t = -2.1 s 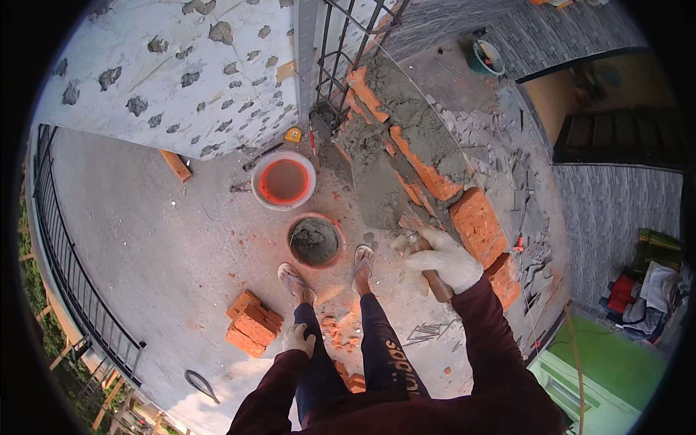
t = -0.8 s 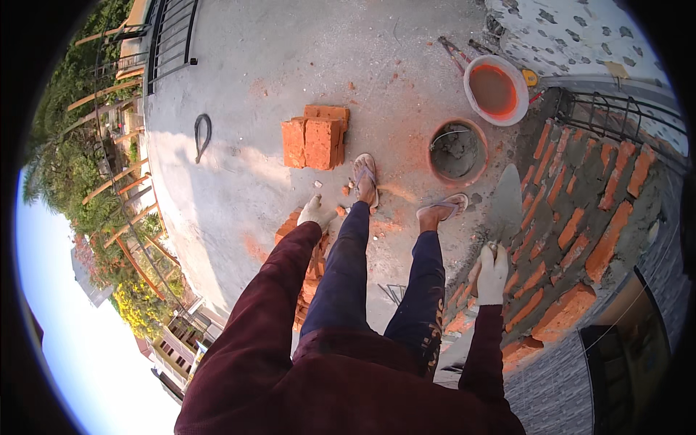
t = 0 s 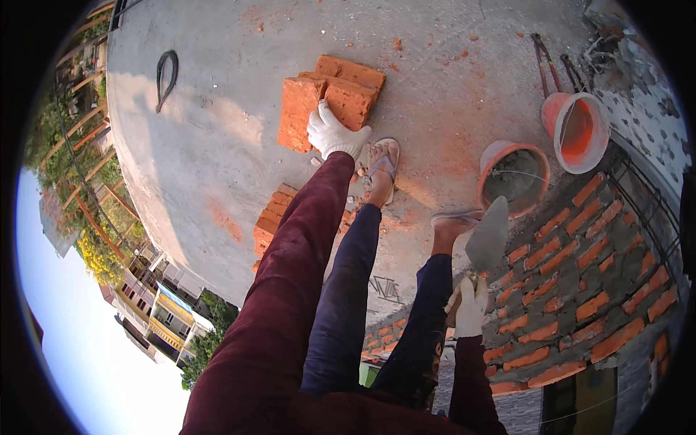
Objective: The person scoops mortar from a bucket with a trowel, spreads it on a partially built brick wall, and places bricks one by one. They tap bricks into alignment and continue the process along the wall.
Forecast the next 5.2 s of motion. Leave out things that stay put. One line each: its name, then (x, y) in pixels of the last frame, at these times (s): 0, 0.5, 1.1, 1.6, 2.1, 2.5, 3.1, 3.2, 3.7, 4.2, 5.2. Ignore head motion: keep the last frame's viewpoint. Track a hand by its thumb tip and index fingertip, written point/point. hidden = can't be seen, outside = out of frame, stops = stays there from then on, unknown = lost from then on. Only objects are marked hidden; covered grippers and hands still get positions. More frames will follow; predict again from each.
steel trowel with wooden handle: (485, 246) (480, 246) (495, 337) (502, 383) outside outside (644, 365) (650, 350) (660, 328) (656, 331) hidden
red clay brick: (345, 105) (354, 116) (373, 184) hidden hidden hidden (641, 367) (644, 354) (655, 340) stops
left hand: (364, 128)/(321, 103) (371, 145)/(341, 102) (303, 166)/(337, 154) unknown
right hand: (467, 280)/(465, 278) (463, 279)/(462, 277) (472, 359)/(469, 358) (469, 397)/(468, 390) outside outside (622, 378)/(633, 355) (626, 364)/(637, 342) (638, 347)/(646, 326) (640, 341)/(642, 331) unknown

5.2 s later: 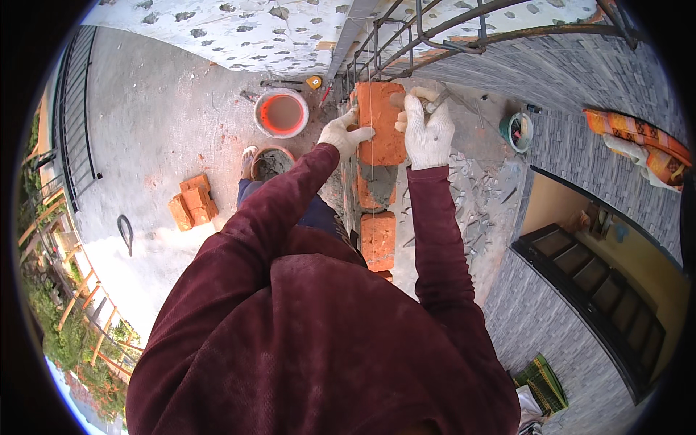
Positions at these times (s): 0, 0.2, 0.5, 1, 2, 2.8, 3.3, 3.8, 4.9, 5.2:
steel trowel with wooden handle: (450, 100) (450, 104) (460, 120) (465, 120) (446, 123) (456, 114) (501, 204) (314, 133) (325, 211) (286, 190)
left hand: (371, 133)/(354, 107) (371, 133)/(358, 110) (372, 133)/(356, 108) (371, 133)/(354, 104) (368, 149)/(354, 113) (376, 147)/(363, 115) (336, 169)/(334, 143) (176, 190)/(173, 182) (202, 258)/(197, 244) (239, 277)/(228, 255)
right hand: (409, 98)/(412, 93) (398, 102)/(402, 98) (409, 106)/(411, 100) (405, 110)/(406, 103) (396, 130)/(401, 126) (403, 109)/(410, 104) (427, 160)/(425, 156) (290, 169)/(306, 173) (313, 225)/(325, 222) (296, 211)/(303, 203)

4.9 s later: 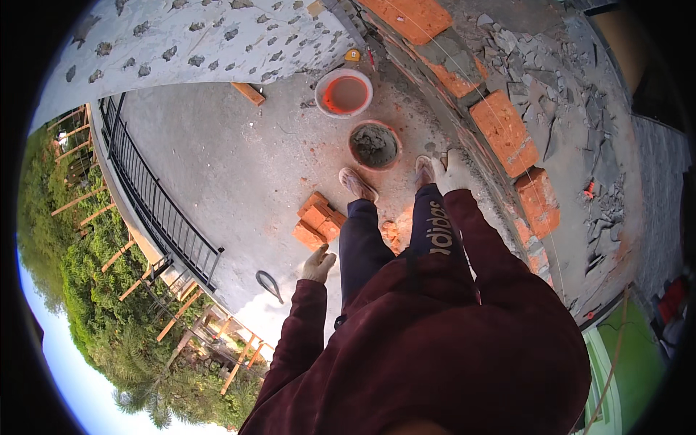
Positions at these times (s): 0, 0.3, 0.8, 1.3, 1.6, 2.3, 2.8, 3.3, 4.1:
steel trowel with wooden handle: (437, 141) (394, 154) (400, 140) (378, 153) (371, 154) (426, 160) (499, 109) (496, 128) (484, 121)
left hand: (333, 255)/(324, 246) (386, 264)/(368, 248) (368, 263)/(361, 254) (360, 263)/(354, 252) (360, 263)/(354, 251) (363, 246)/(356, 233) (360, 240)/(354, 227) (354, 238)/(347, 225) (336, 226)/(332, 212)
right hand: (434, 162)/(445, 155) (416, 168)/(419, 158) (406, 157)/(407, 151) (378, 174)/(381, 173) (382, 180)/(384, 178) (437, 215)/(438, 206) (490, 161)/(508, 146) (443, 163)/(460, 155) (441, 154)/(445, 152)

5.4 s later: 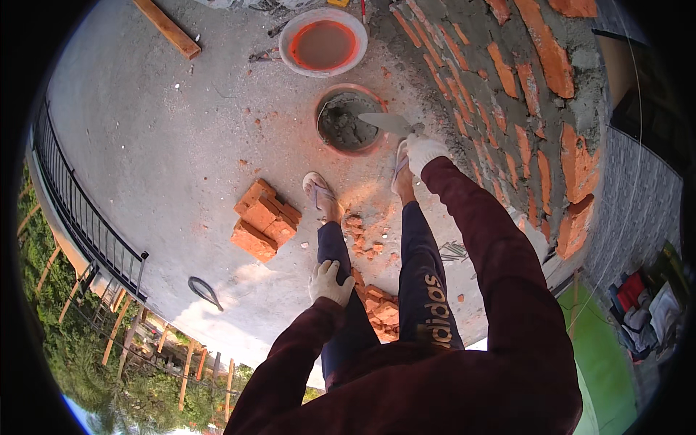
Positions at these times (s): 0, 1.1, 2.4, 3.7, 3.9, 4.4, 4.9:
steel trowel with wooden handle: (389, 124) (352, 132) (595, 174) (367, 107) (374, 132) (382, 141) (384, 205)
orange mortar bucket: (351, 120) (351, 120) (351, 120) (363, 124) (371, 125) (384, 126) (453, 205)
left hand: (350, 279)/(335, 262) (347, 289)/(336, 273) (306, 146)/(280, 130) (341, 102)/(335, 108) (354, 104)/(348, 113) (367, 108)/(362, 117) (421, 160)/(390, 180)
right hand: (414, 152)/(416, 145) (353, 159)/(358, 156) (564, 223)/(581, 217) (385, 131)/(384, 122) (400, 150)/(400, 142) (406, 166)/(408, 155) (418, 241)/(414, 230)

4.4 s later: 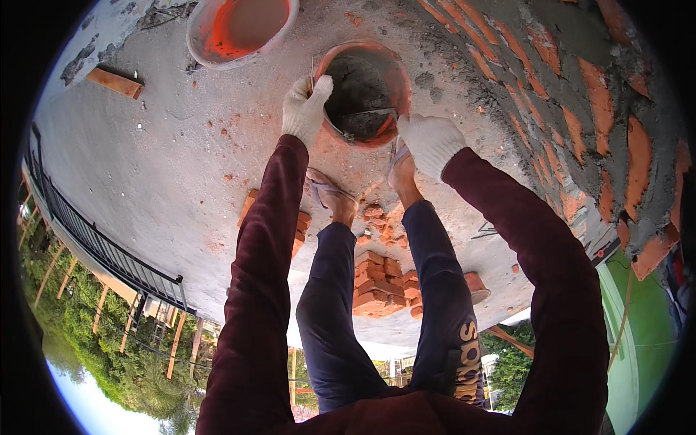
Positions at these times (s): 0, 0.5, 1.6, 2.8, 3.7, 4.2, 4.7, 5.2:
steel trowel with wooden handle: (373, 113) (353, 258) (622, 309) (640, 264) (614, 261) hidden hidden outside
orange mortar bucket: (361, 94) (408, 422) (376, 433) (355, 411) outside hidden hidden hidden
left hand: (331, 75)/(329, 89) (273, 336)/(238, 354) (250, 422)/(251, 420) (221, 413)/(221, 408) outside unknown
right hand: (416, 142)/(417, 126) (423, 295)/(418, 277) (577, 355)/(584, 329) (611, 304)/(597, 291) (585, 293)/(595, 279) (591, 414)/(618, 409) outside/(542, 422) outside

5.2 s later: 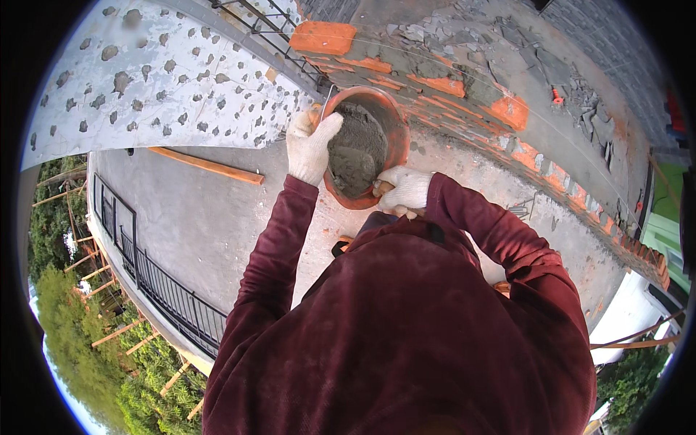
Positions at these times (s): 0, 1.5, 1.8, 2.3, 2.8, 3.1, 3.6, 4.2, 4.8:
steel trowel with wooden handle: (357, 172) (477, 106) (473, 115) (496, 137) (386, 119) (412, 126) (390, 150) (501, 146) (517, 114)
orange mortar bucket: (363, 147) (342, 181) (336, 178) (347, 145) (376, 122) (385, 136) (409, 127) (390, 160) (378, 184)
left hand: (336, 117)/(327, 125) (311, 188)/(307, 196) (306, 178)/(299, 185) (313, 125)/(306, 138) (361, 86)/(349, 89) (382, 105)/(366, 98) (379, 93)/(369, 87) (355, 159)/(349, 171) (345, 188)/(338, 200)
right hand: (383, 206)/(382, 197) (476, 145)/(483, 139) (477, 134)/(486, 132) (494, 171)/(496, 157) (414, 166)/(413, 151) (427, 172)/(429, 166) (412, 199)/(406, 189) (515, 182)/(506, 176) (521, 145)/(527, 134)

